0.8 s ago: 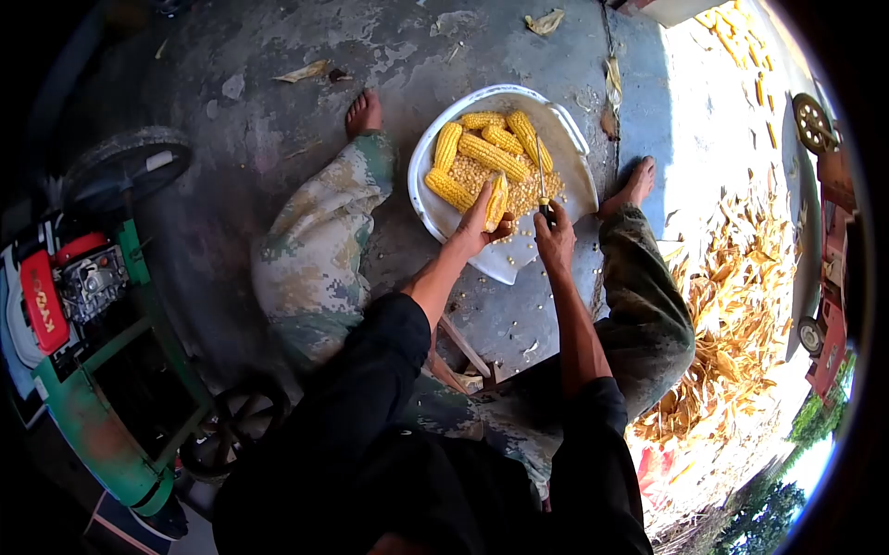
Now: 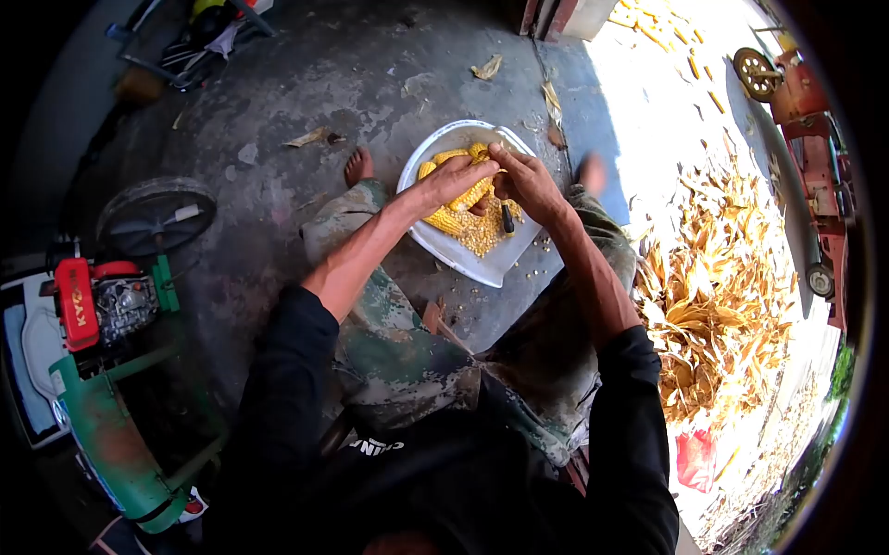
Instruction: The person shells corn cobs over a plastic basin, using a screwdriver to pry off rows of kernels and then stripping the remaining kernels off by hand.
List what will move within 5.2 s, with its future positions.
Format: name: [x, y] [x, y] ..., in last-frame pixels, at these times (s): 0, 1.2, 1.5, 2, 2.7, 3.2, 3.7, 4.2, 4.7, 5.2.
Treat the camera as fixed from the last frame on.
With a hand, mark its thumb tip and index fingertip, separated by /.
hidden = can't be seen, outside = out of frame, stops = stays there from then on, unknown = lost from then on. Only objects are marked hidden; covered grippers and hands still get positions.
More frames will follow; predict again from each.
partly shelled yellow corn cob: [475, 190] [484, 162] [481, 160] [480, 171] [483, 163] [481, 169] [480, 171] [479, 174] [476, 170] [479, 159]
left hand: [495, 165]/[498, 182] [497, 154]/[499, 163] [497, 161]/[492, 161] [494, 153]/[503, 163] [498, 162]/[491, 160] [500, 163]/[502, 160] [498, 169]/[494, 162] [501, 168]/[501, 164] [478, 148]/[487, 155] [475, 133]/[486, 135]
right hand: [497, 148]/[490, 170] [511, 151]/[493, 155] [505, 152]/[489, 158] [503, 151]/[491, 155] [506, 149]/[491, 152] [504, 149]/[491, 157] [500, 157]/[489, 167] [499, 159]/[489, 165] [499, 154]/[488, 158] [496, 146]/[485, 166]

